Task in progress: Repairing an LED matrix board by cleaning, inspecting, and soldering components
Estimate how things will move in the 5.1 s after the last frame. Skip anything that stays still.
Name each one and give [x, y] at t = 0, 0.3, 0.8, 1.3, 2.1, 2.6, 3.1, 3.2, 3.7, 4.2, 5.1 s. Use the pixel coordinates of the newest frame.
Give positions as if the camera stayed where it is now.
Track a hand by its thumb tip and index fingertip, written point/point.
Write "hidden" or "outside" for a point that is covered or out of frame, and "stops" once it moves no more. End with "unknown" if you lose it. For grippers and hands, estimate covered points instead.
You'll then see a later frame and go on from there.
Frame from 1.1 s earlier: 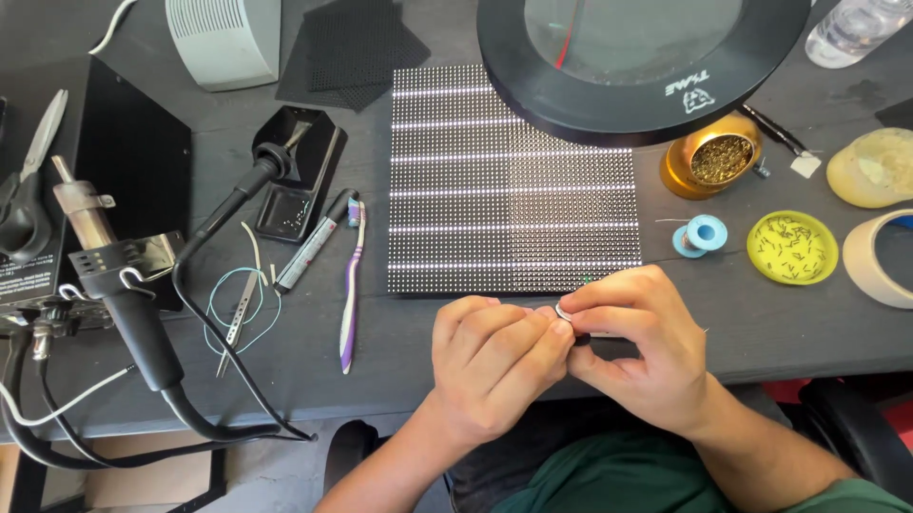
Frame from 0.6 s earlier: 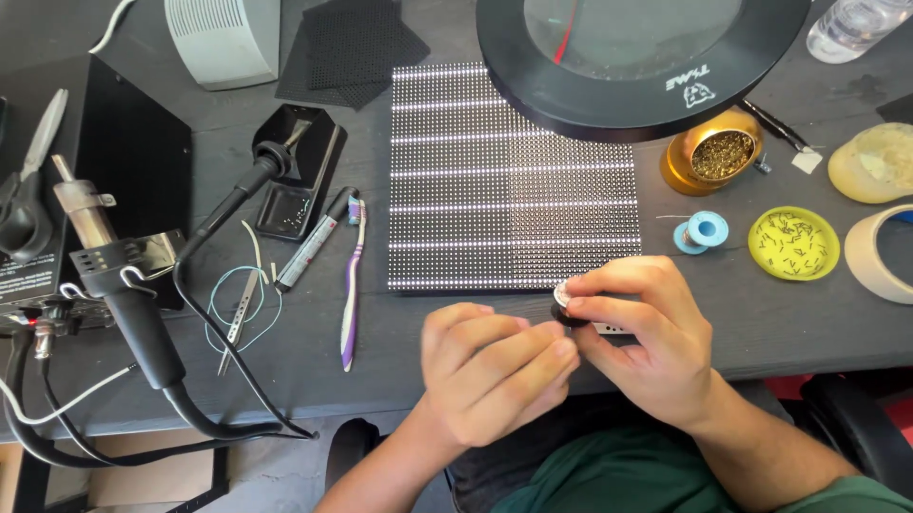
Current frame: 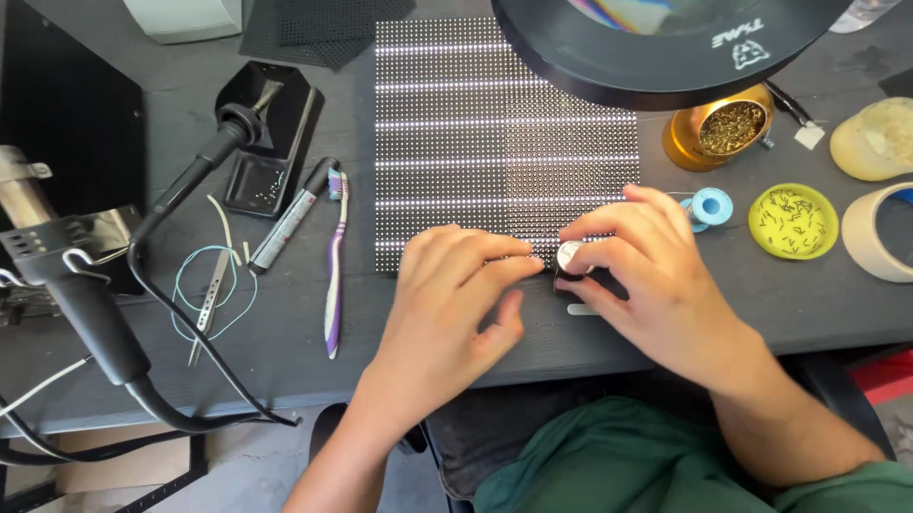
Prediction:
blue solder spool: [708, 209] [708, 209] [708, 209] [708, 209] [708, 209] [708, 209] [708, 209] [708, 209] [704, 219] [655, 321] [611, 329]
black soldering iron: [204, 161] [204, 161] [204, 161] [204, 161] [204, 161] [204, 161] [204, 161] [204, 161] [202, 180] [362, 321] [402, 340]
left hand: [514, 289]/[536, 267] [519, 283]/[539, 258] [516, 271]/[535, 246] [514, 263]/[528, 238] [533, 295]/[561, 274] [532, 297]/[567, 278] [438, 272]/[441, 277] [327, 233]/[327, 235] [193, 204]/[176, 184] [299, 303]/[333, 283] [398, 289]/[391, 284]
right hand: [563, 280]/[577, 264] [568, 265]/[573, 251] [589, 259]/[576, 237] [584, 267]/[573, 231] [634, 247]/[637, 224] [699, 228]/[707, 215] unknown

